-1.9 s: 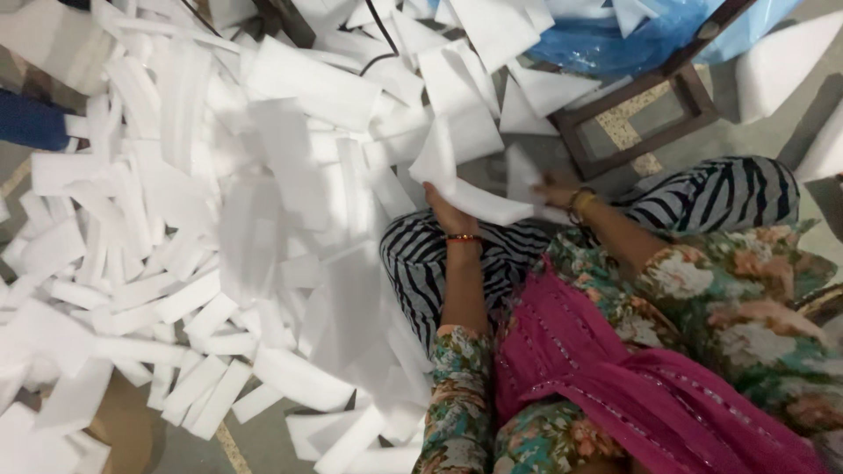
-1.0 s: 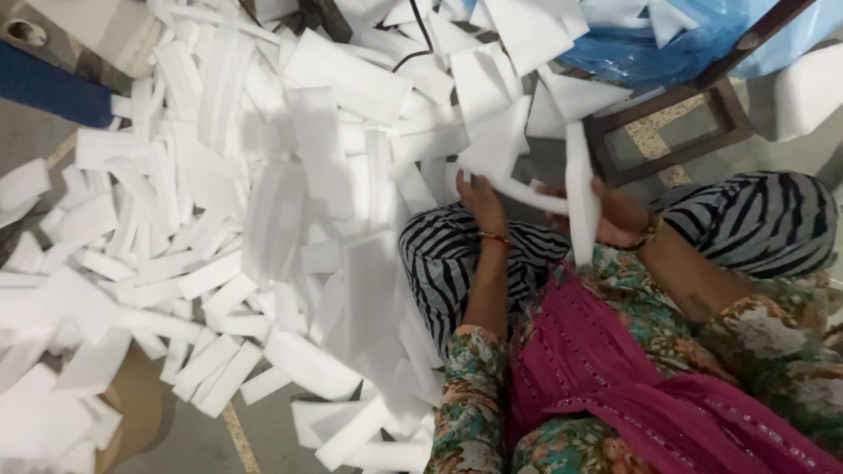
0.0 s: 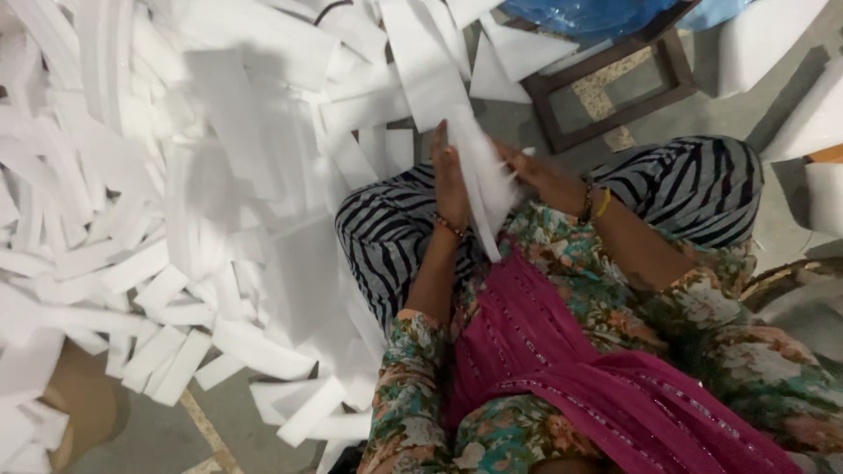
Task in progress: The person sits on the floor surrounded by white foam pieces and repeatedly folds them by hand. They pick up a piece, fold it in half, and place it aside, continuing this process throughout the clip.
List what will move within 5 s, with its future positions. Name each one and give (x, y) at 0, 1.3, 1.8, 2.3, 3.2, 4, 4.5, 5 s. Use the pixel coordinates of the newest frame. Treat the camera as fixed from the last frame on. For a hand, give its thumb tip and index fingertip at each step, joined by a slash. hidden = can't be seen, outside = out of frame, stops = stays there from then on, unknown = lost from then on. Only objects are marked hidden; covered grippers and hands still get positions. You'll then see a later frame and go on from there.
folded white foam piece: (474, 182) (480, 175) (482, 175) (484, 172) (482, 171) stops
left hand: (452, 148)/(457, 129) (433, 141)/(457, 129) (434, 139)/(452, 124) (439, 141)/(457, 134) (441, 147)/(451, 120) (433, 147)/(448, 114) (426, 146)/(444, 112) (413, 150)/(438, 113)
right hand: (505, 169)/(485, 135) (500, 178)/(493, 136) (501, 179)/(495, 138) (502, 174)/(504, 145) (494, 179)/(491, 134) (492, 196)/(492, 125) stops

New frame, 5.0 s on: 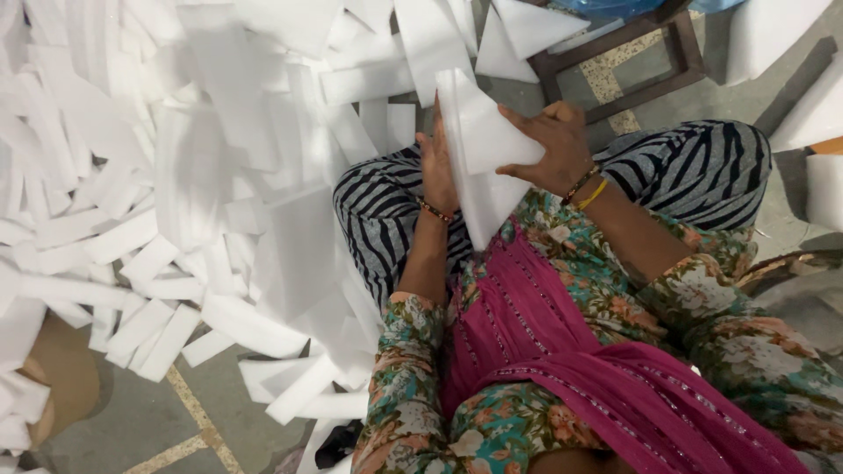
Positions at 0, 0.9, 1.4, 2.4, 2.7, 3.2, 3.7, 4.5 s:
folded white foam piece: (483, 151) outside outside (504, 143) (501, 140) (502, 141) (500, 140) (595, 52)
left hand: (416, 131)/(443, 93) outside outside (484, 109)/(463, 83) (484, 112)/(465, 85) (483, 112)/(465, 85) (458, 110)/(466, 83) (514, 126)/(494, 95)
right hand: (499, 177)/(501, 108) outside unknown

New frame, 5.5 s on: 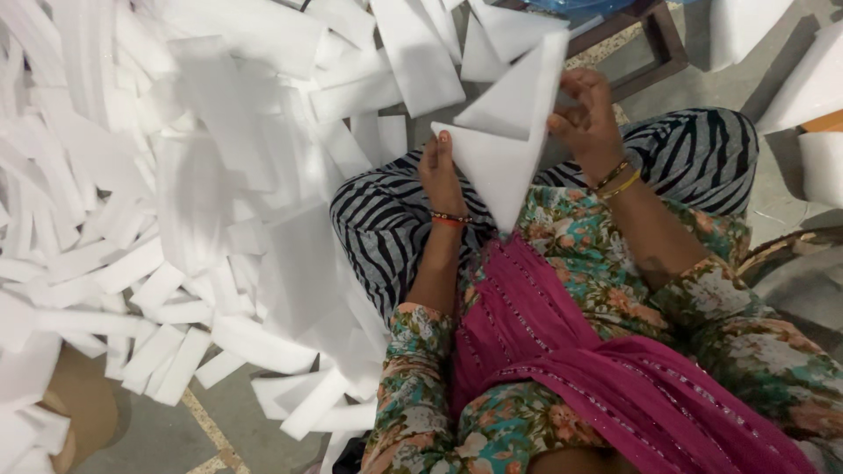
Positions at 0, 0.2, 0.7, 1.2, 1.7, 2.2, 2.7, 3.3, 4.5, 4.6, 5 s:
folded white foam piece: (507, 138) (508, 134) (507, 120) (499, 140) (501, 145) (505, 148) (507, 150) (518, 140) outside outside (550, 78)
left hand: (443, 137)/(453, 134) (446, 135)/(449, 128) (473, 137)/(454, 114) (478, 142)/(466, 118) (484, 145)/(473, 117) (488, 150)/(478, 121) (491, 154)/(484, 124) (499, 142)/(493, 117) unknown
right hand: (548, 121)/(570, 79) (538, 130)/(565, 77) (541, 120)/(563, 71) (531, 139)/(533, 96) (533, 142)/(528, 107) (533, 142)/(525, 107) (536, 141)/(529, 111) (552, 135)/(531, 106) outside outside (589, 107)/(574, 30)

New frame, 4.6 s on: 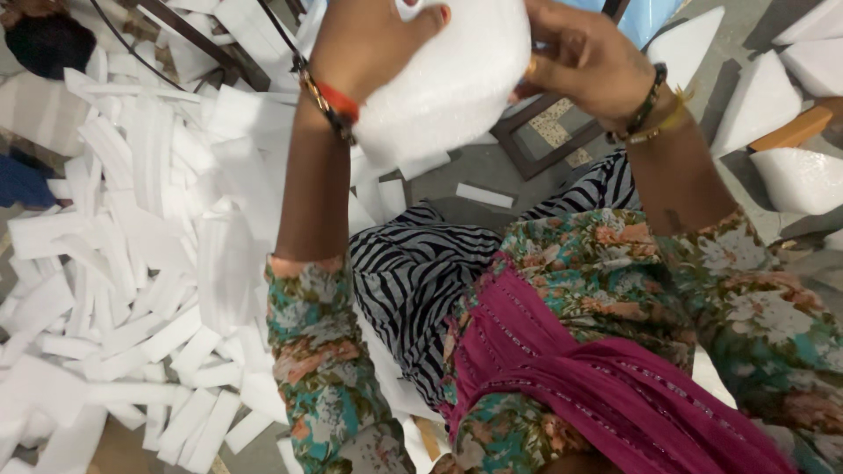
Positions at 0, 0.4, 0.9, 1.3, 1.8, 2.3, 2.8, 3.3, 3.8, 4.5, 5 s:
folded white foam piece: (454, 82) (476, 138) (459, 181) (471, 215) (477, 225) (478, 227) (471, 222) (488, 111) (492, 42) (467, 132) (469, 198)
left hand: (442, 22)/(405, 8) (461, 122)/(446, 87) (463, 188)/(437, 154) (472, 217)/(457, 175) (475, 223)/(463, 180) (476, 221)/(461, 176) (464, 211)/(441, 166) (478, 127)/(439, 77) (483, 19)/outside (466, 137)/(438, 82) (449, 176)/(440, 167)
right hand: (523, 71)/(495, 8) (515, 156)/(489, 102) (476, 207)/(477, 155) (483, 233)/(479, 171) (488, 240)/(479, 183) (487, 216)/(479, 181) (484, 212)/(474, 175) (519, 119)/(529, 54) (540, 24)/outside (484, 147)/(481, 92) (477, 220)/(460, 184)

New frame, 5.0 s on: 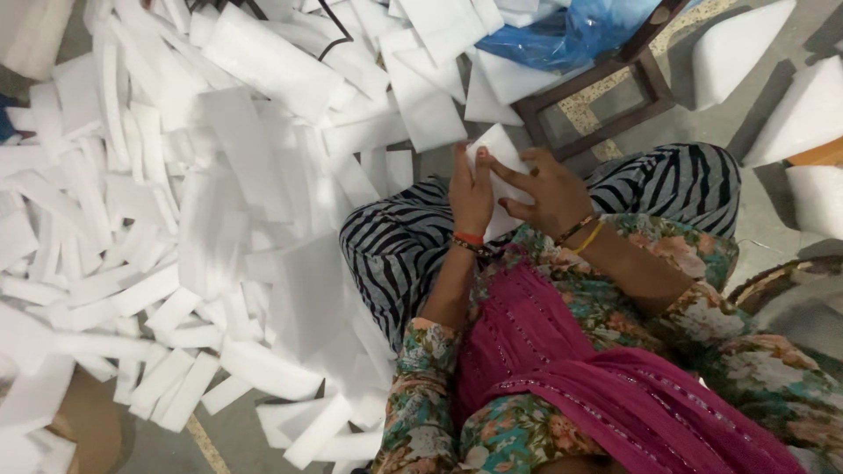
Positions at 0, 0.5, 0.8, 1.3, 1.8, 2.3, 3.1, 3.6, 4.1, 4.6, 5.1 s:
folded white foam piece: (501, 178) (500, 193) (501, 191) (509, 178) (498, 142) (529, 126) (495, 147) (508, 161) (512, 163) (513, 165) (514, 157)
left hand: (482, 152)/(472, 139) (469, 153)/(466, 155) (461, 155)/(471, 151) (493, 159)/(490, 145) (498, 175)/(488, 146) (477, 182)/(489, 172) (490, 162)/(460, 123) (503, 168)/(480, 122) (495, 163)/(482, 125) (500, 166)/(487, 126) (496, 158)/(493, 124)
right hand: (506, 203)/(493, 162) (500, 191)/(493, 161) (508, 178)/(500, 156) (520, 160)/(510, 137) (557, 122)/(526, 125) (565, 114)/(558, 103) (518, 159)/(525, 116) (530, 161)/(531, 125) (537, 154)/(531, 134) stops

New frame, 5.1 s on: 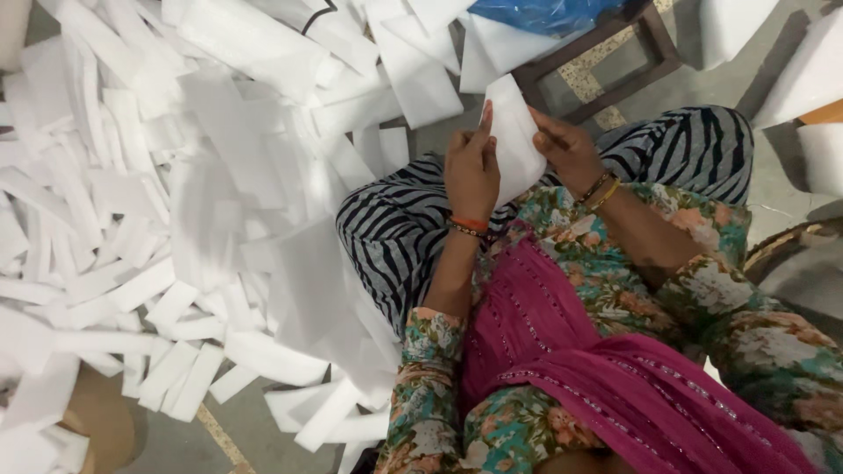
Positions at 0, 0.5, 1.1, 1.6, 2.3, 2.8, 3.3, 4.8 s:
folded white foam piece: (511, 138) (515, 127) (523, 96) (523, 118) (534, 129) (519, 23) (521, 1) (497, 174)
left hand: (492, 141)/(488, 104) (489, 123)/(492, 95) (488, 86)/(499, 50) (511, 150)/(482, 110) (516, 152)/(508, 110) outside outside (478, 149)/(466, 141)
right hand: (535, 135)/(527, 110) (546, 127)/(529, 99) (542, 135)/(541, 64) (555, 150)/(555, 86) (566, 168)/(550, 103) (575, 65)/outside (590, 20)/outside (508, 222)/(497, 186)

